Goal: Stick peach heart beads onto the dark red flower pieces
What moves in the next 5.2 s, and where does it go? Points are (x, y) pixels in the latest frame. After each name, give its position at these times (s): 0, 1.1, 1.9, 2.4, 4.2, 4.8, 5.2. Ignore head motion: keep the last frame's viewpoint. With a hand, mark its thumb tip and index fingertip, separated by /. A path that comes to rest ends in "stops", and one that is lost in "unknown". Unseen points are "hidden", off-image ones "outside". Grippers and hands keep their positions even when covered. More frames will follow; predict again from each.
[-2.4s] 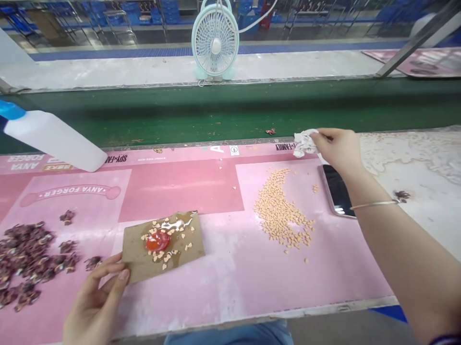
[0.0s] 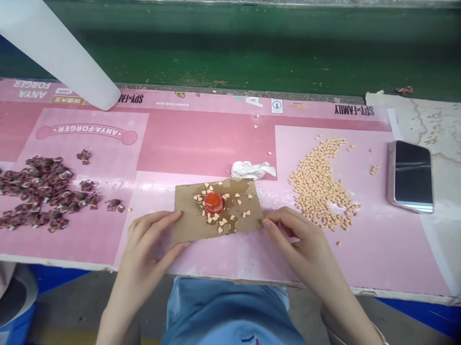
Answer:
brown cardboard with red glue cap: (218, 209) (146, 188) (156, 184) (172, 186) (226, 203) stops
crumpled white tissue: (252, 170) (210, 231) (242, 201) (248, 167) (400, 120) stops
peach heart bead: hidden hidden hidden hidden (340, 242) (287, 250) (232, 257)
left hand: (184, 237)/(181, 213) (110, 214)/(95, 213) (117, 219)/(101, 210) (128, 215)/(117, 208) unknown
right hand: (265, 218)/(261, 231) (224, 236)/(213, 238) (255, 185)/(250, 187) (271, 158)/(264, 145) (345, 247)/(341, 242) (305, 262)/(301, 277) (243, 251)/(232, 260)

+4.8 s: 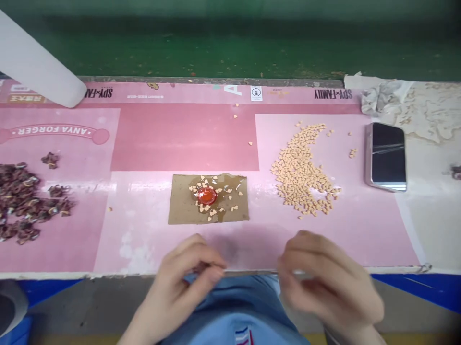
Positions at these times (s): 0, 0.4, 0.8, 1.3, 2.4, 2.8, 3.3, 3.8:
dark red flower piece: hidden (205, 260) (207, 264) (210, 269) (222, 260) (219, 280) (229, 273) (219, 268)
peach heart bead: (267, 240) (209, 253) (202, 236) (212, 198) (211, 211) (211, 258) (217, 250) (230, 254)
left hand: (214, 260)/(221, 269) (206, 245)/(206, 257) (191, 241)/(199, 240) (161, 237)/(175, 215) (175, 243)/(177, 237) (188, 264)/(187, 266) (190, 260)/(192, 267) (188, 249)/(194, 256)
right hand: (282, 250)/(276, 266) (221, 246)/(208, 256) (215, 225)/(207, 236) (219, 197)/(213, 206) (218, 207)/(210, 219) (201, 247)/(206, 265) (207, 256)/(223, 271) (219, 252)/(227, 269)

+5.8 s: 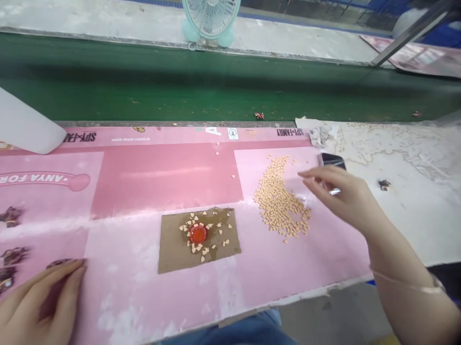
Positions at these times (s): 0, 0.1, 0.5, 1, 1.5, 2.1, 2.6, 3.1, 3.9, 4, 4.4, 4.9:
dark red flower piece: hidden hidden hidden hidden (194, 329) (156, 318) (130, 311) (149, 294) (196, 294) (199, 295) (201, 292) (195, 281)
peach heart bead: hidden hidden (308, 207) hidden hidden (204, 292) (205, 236) (202, 242) (208, 296) (208, 298) (206, 299) hidden
right hand: (303, 181)/(297, 178) (319, 217)/(312, 213) (319, 213)/(308, 210) (282, 279)/(279, 302) (226, 322)/(214, 335) (216, 280)/(210, 296) (213, 233)/(206, 247) (209, 237)/(205, 255) (213, 290)/(207, 303) (215, 289)/(205, 304) (216, 290)/(202, 308) (209, 296)/(197, 286)

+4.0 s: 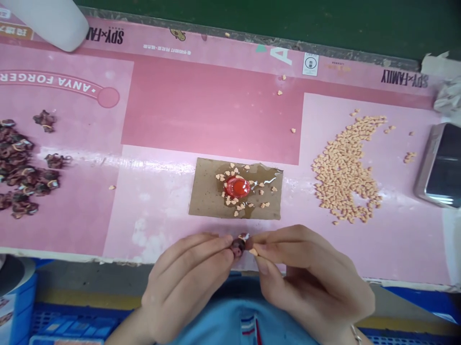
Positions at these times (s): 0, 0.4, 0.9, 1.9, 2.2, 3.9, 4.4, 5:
brown cardboard with red glue cap: (236, 189) (236, 189) (236, 189) (238, 191) (236, 193) (249, 204) stops
dark red flower piece: (240, 245) (241, 243) (236, 231) (322, 15) (339, 12) outside stops
dark red flower piece: hidden hidden hidden hidden hidden (75, 158) (105, 185) (92, 202)
peach heart bead: hidden hidden hidden hidden hidden (338, 219) (330, 226) (329, 229)
right hand: (259, 246)/(253, 258) (258, 246)/(246, 260) (252, 250)/(235, 236) (312, 44)/(301, 45) (330, 28)/(322, 28) (341, 224)/(339, 223) (331, 238)/(330, 232) (330, 237)/(330, 235)

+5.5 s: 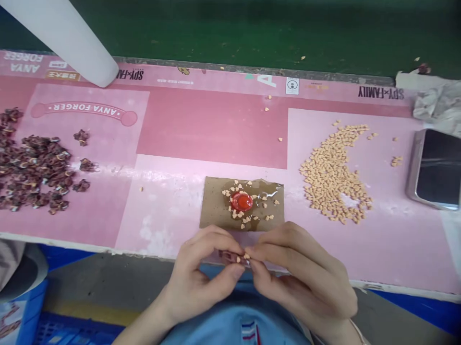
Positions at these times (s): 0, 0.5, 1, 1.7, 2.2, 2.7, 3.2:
dark red flower piece: (232, 257) (226, 251) (221, 232) (192, 218) (206, 227) (215, 225) (224, 218)
peach heart bead: (247, 257) (235, 253) (234, 241) (248, 205) (250, 207) (239, 246) hidden
left hand: (249, 259)/(246, 261) (224, 246)/(231, 258) (224, 237)/(231, 244) (201, 230)/(206, 224) (222, 237)/(220, 226) (225, 229)/(223, 227) (230, 230)/(226, 225)
right hand: (251, 245)/(244, 260) (242, 247)/(235, 255) (241, 232)/(239, 245) (252, 204)/(251, 213) (259, 205)/(254, 215) (245, 232)/(240, 246) (249, 248)/(232, 237)

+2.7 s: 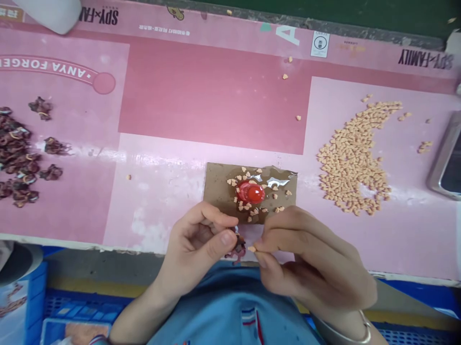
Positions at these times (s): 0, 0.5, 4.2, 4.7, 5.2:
white glue bottle with blue nozzle: (47, 13) (47, 13) (47, 13) hidden (373, 229)
dark red flower piece: (236, 246) (238, 231) hidden hidden hidden
left hand: (236, 230)/(233, 226) (242, 233)/(239, 227) outside unknown
right hand: (258, 232)/(254, 251) (262, 249)/(242, 237) unknown

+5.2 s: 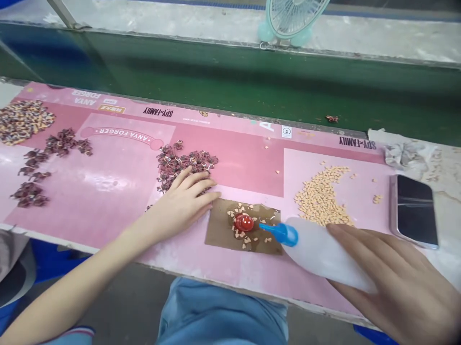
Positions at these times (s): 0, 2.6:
white glue bottle with blue nozzle: (328, 253) (116, 72)
left hand: (209, 201)/(218, 196) (175, 133)/(173, 125)
right hand: (339, 261)/(319, 230) (352, 266)/(345, 261)

